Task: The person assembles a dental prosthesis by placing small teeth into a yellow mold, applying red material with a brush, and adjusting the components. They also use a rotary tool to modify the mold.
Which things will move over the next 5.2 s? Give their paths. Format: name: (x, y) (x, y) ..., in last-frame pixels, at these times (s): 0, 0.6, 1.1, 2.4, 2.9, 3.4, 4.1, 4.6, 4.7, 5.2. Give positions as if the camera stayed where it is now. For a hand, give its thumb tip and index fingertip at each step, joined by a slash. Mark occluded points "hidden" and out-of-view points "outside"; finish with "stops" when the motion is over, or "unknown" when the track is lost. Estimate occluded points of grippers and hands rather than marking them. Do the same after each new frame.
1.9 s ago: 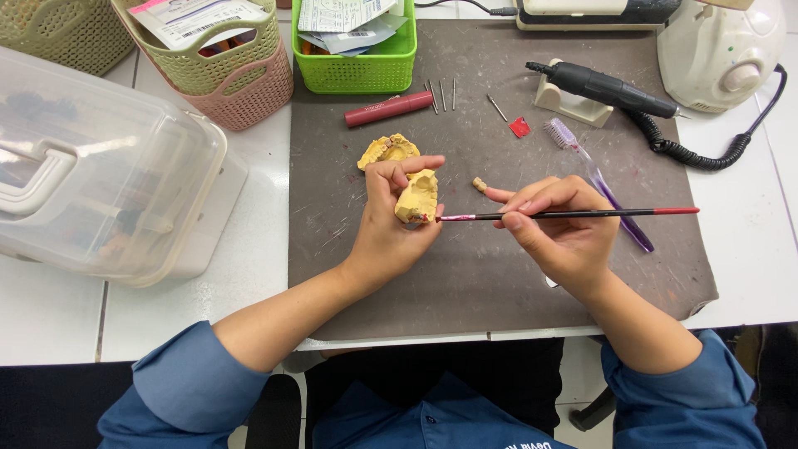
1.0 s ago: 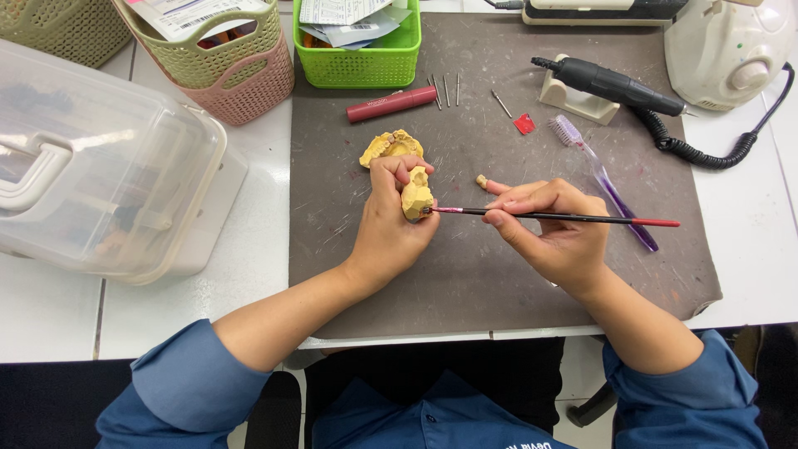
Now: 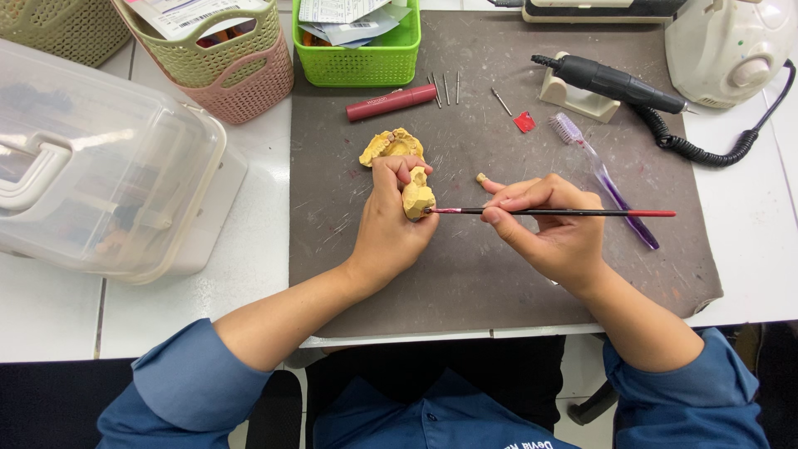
yellow dental cast with metal posts: (419, 195) (421, 195) (421, 196) (418, 195) (419, 199) (421, 199) (430, 228) stops
thin black and red paintbrush: (552, 212) (553, 204) (553, 205) (553, 204) (552, 205) (556, 201) (596, 228) (581, 273) (579, 274) (576, 279)
left hand: (434, 209)/(409, 179) (433, 211)/(410, 182) (434, 213)/(411, 182) (430, 210)/(406, 181) (431, 213)/(407, 183) (433, 212)/(411, 183) (456, 213)/(419, 209) (450, 217)/(418, 213) stops
right hand: (494, 215)/(507, 208) (496, 208)/(513, 205) (496, 208)/(511, 206) (495, 207)/(511, 204) (493, 209)/(509, 205) (499, 208)/(514, 204) (525, 228)/(557, 222) (503, 255)/(539, 255) (500, 255)/(536, 256) (495, 253)/(529, 257)

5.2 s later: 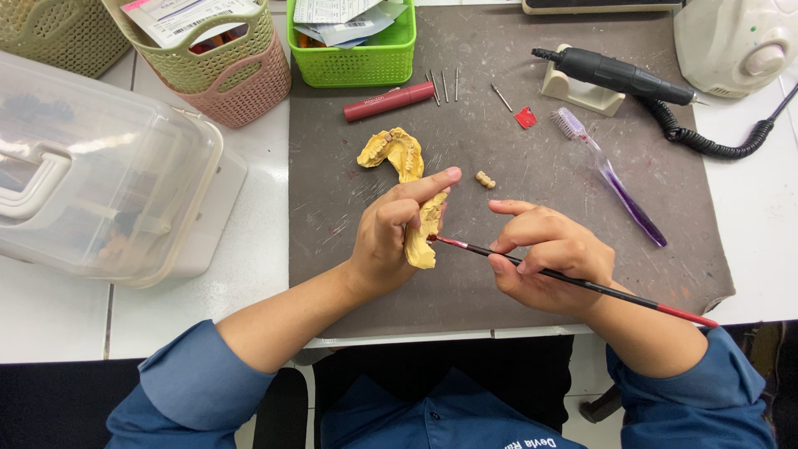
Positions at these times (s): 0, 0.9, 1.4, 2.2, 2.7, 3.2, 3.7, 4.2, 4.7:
yellow dental cast with metal posts: (425, 229) (428, 223) (436, 187) (443, 146) (428, 135) (427, 142) (457, 204) (449, 209) (453, 193)
thin black and red paintbrush: (574, 281) (579, 277) (622, 190) (526, 119) (539, 139) (559, 168) (591, 216) (565, 226) (611, 199)
left hand: (447, 218)/(413, 216) (448, 209)/(414, 209) (460, 220)/(436, 160) (457, 184)/(443, 136) (435, 176)/(434, 128) (441, 181)/(434, 131) (466, 243)/(448, 171) (474, 241)/(437, 182) (457, 208)/(463, 166)
right hand: (492, 254)/(526, 258) (502, 252)/(538, 255) (568, 173)/(580, 167) (530, 133)/(532, 128) unknown

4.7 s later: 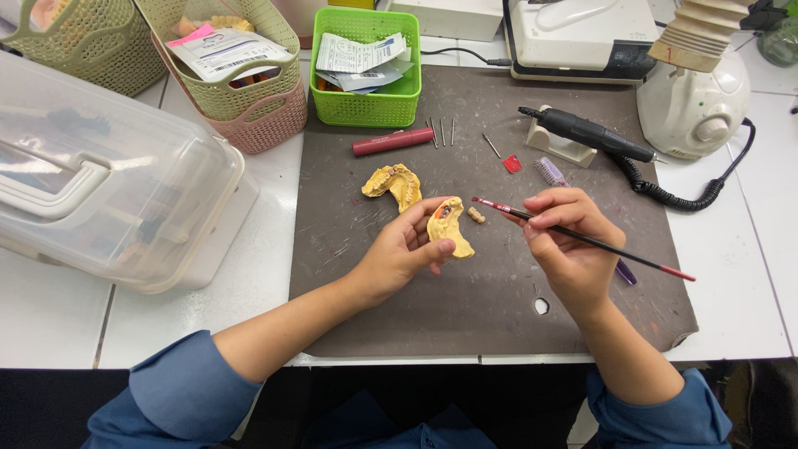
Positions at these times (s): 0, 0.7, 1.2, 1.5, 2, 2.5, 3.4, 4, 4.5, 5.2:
yellow dental cast with metal posts: (448, 227) (444, 237) (446, 241) (449, 244) (449, 246) (450, 248) (445, 246) (443, 245) (444, 237) (437, 245)
thin black and red paintbrush: (583, 238) (610, 213) (608, 217) (607, 216) (604, 219) (601, 230) (589, 266) (585, 265) (623, 230) (552, 223)
left hand: (451, 240)/(457, 204) (452, 281)/(463, 214) (453, 281)/(466, 217) (455, 283)/(469, 217) unknown
right hand: (530, 223)/(533, 223) (551, 215)/(577, 199) (549, 217)/(582, 212) (548, 218)/(580, 213) (545, 219)/(577, 216) (536, 228)/(570, 224) (513, 246)/(547, 248) (510, 243)/(543, 246) (545, 216)/(581, 213) (514, 232)/(538, 222)

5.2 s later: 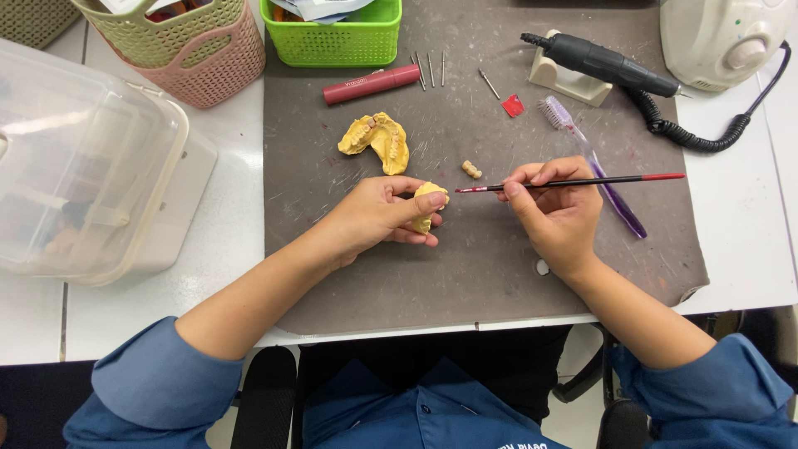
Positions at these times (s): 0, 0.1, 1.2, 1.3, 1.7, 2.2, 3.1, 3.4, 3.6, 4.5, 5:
thin black and red paintbrush: (570, 182) (569, 178) (617, 140) (621, 141) (576, 149) (467, 125) stops
dark red cosmetic tube: (372, 84) (372, 84) (370, 101) (371, 102) (364, 89) (371, 104) (436, 228) (281, 73) (272, 69) (423, 186) (422, 253)
left hand: (441, 197)/(441, 201) (441, 199)/(439, 199) (347, 121)/(349, 89) (347, 121)/(347, 97) (336, 117)/(339, 101) (363, 130)/(359, 111) (436, 251)/(395, 254) (317, 97)/(317, 125) (298, 91)/(300, 123) (416, 197)/(390, 195) (447, 253)/(423, 258)
right hand: (515, 189)/(544, 177) (519, 182)/(548, 171) (585, 142)/(581, 120) (591, 141)/(582, 131) (574, 143)/(559, 177) (479, 75)/(504, 130) (460, 179)/(487, 197) (464, 159)/(479, 158) (474, 185)/(480, 177) (506, 104)/(471, 161) (491, 190)/(500, 249)

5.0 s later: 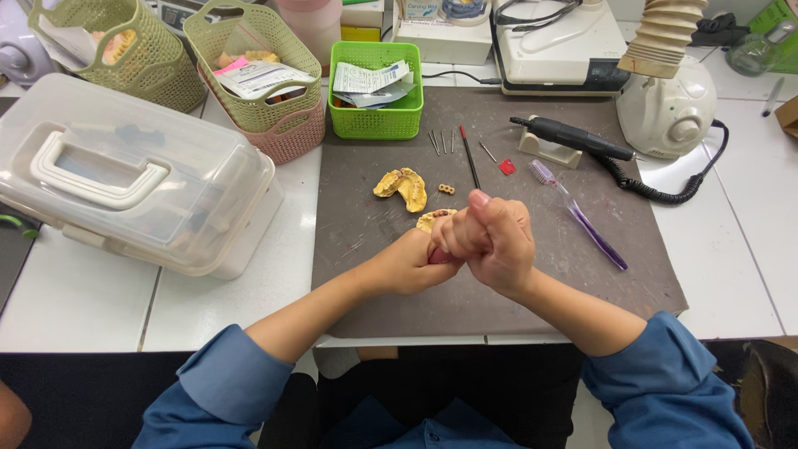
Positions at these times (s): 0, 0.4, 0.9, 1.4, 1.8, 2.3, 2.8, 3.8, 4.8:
dark red cosmetic tube: (441, 253) (451, 216) (420, 251) (431, 290) (441, 326) (455, 374) hidden hidden hidden
left hand: (460, 262)/(441, 267) (461, 233)/(451, 210) (446, 264)/(438, 246) (464, 333)/(445, 334) outside (472, 365)/(462, 354) (472, 425)/(455, 428) (478, 398)/(450, 418) outside
right hand: (488, 193)/(498, 240) (515, 172)/(496, 221) (449, 181)/(474, 224) (499, 360)/(505, 382) (460, 365)/(499, 388) (500, 340)/(492, 377) outside outside outside

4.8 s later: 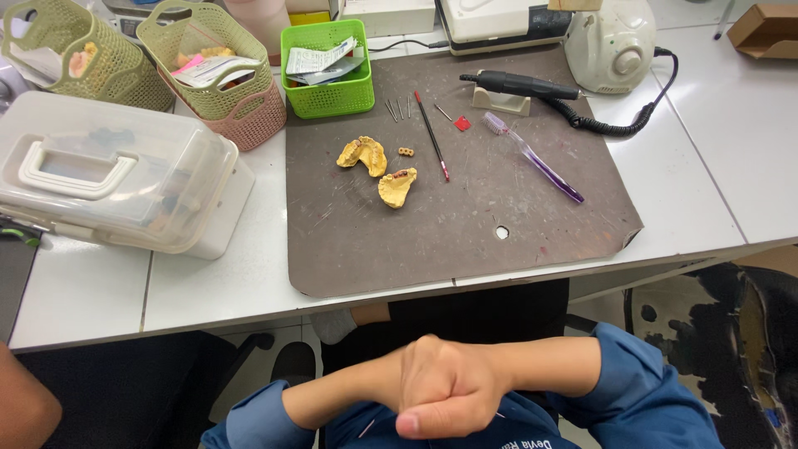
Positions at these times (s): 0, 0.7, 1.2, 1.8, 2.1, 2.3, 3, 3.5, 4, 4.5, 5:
thin black and red paintbrush: (431, 136) (431, 136) (431, 136) (431, 136) (431, 136) (432, 132) (497, 81) (474, 96) (455, 117) (449, 121) (446, 125)
dark red cosmetic tube: hidden (389, 325) (421, 340) (406, 338) (358, 227) (375, 205) (344, 198) stops
left hand: (465, 400)/(446, 391) (406, 333)/(402, 345) (427, 356)/(430, 353) (410, 351)/(415, 328) (364, 247)/(356, 222) (379, 216)/(367, 198) (416, 204)/(362, 167) (415, 200)/(387, 184) stops
right hand: (405, 418)/(459, 399) (497, 344)/(505, 327) (491, 316)/(568, 289) (494, 297)/(501, 271) (441, 141)/(446, 136) (426, 136)/(441, 134) (491, 87)/(489, 73) (454, 105)/(467, 88) (430, 128)/(441, 110) (426, 132)/(438, 115) (423, 137)/(434, 118)

